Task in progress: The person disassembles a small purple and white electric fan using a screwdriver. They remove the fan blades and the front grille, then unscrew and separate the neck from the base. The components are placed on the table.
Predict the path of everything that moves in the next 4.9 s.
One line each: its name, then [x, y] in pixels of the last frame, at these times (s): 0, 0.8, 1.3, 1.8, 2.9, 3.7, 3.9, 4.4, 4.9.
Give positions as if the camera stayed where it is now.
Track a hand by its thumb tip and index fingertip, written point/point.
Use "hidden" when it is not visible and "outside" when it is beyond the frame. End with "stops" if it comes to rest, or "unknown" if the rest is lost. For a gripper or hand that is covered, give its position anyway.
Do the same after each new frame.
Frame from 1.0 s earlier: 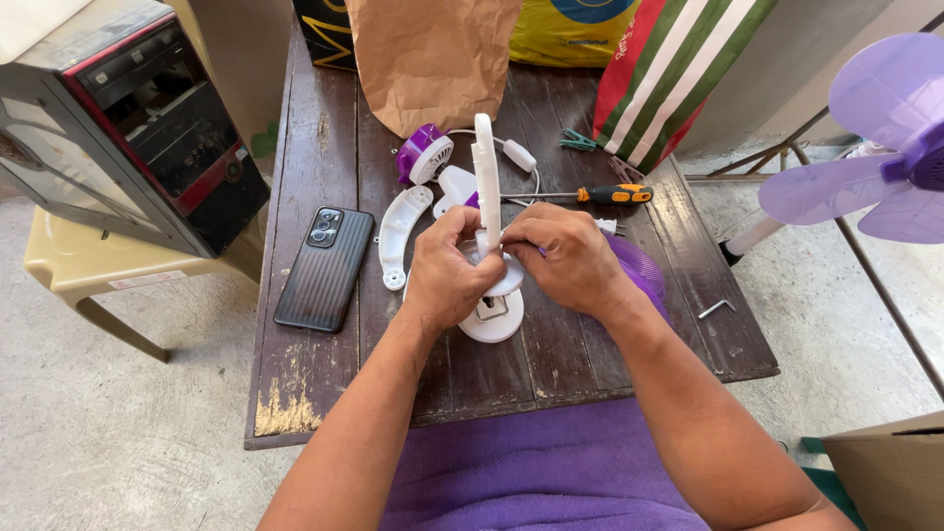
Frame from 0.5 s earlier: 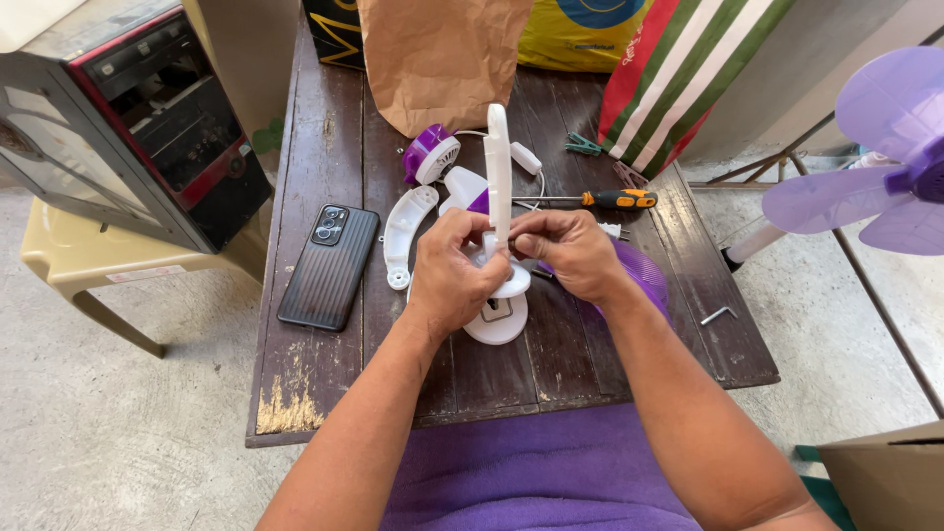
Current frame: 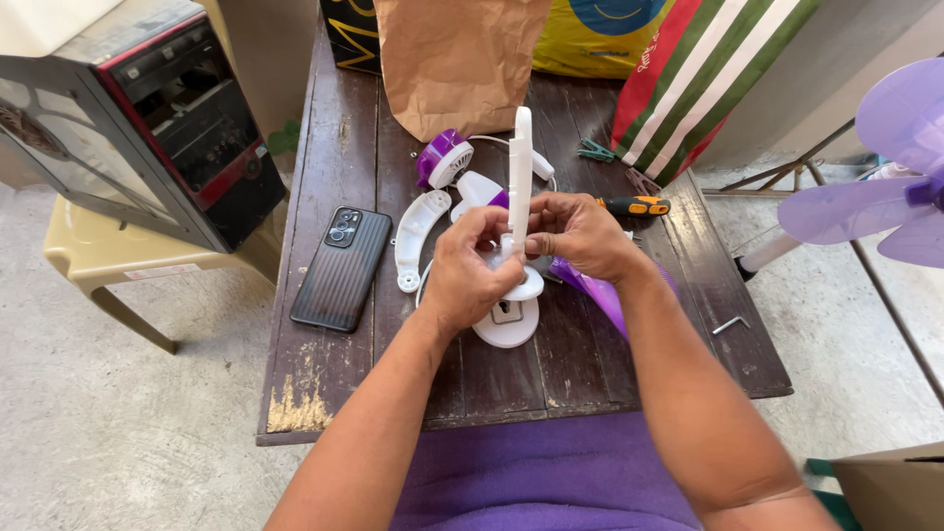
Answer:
white fan clip base with neck: [513, 263] [513, 267] [511, 268] [508, 268] [525, 277] [518, 282] [511, 284] stops
white power cord: [422, 282] [422, 282] [422, 282] hidden [456, 255] [496, 251] [509, 250] [503, 275] [485, 279]
left hand: [519, 257]/[510, 219] [495, 252]/[496, 234] [496, 254]/[499, 243] [494, 254]/[496, 244] [456, 266]/[456, 240] [505, 253]/[518, 246] [508, 255]/[504, 241] [525, 274]/[509, 253] [481, 299]/[455, 298]
right hand: [526, 245]/[512, 221] [525, 255]/[519, 205] [523, 258]/[513, 215] [521, 248]/[502, 228] [540, 261]/[518, 248] [535, 262]/[508, 228] [519, 269]/[491, 249] [520, 275]/[492, 253] [517, 275]/[496, 256]

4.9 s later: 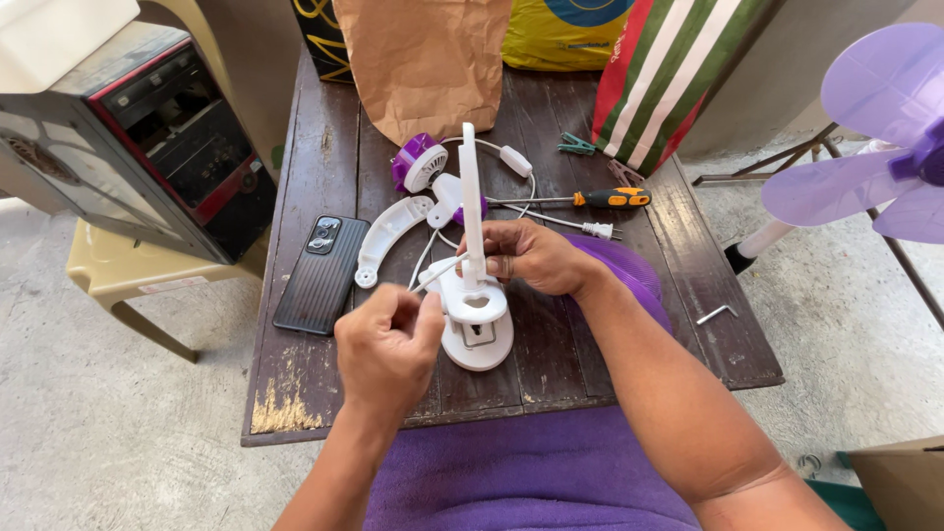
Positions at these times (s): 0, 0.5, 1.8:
white power cord: [434, 276] [405, 233] [444, 172]
left hand: [440, 295]/[418, 296] [412, 241]/[424, 225] [436, 148]/[455, 140]

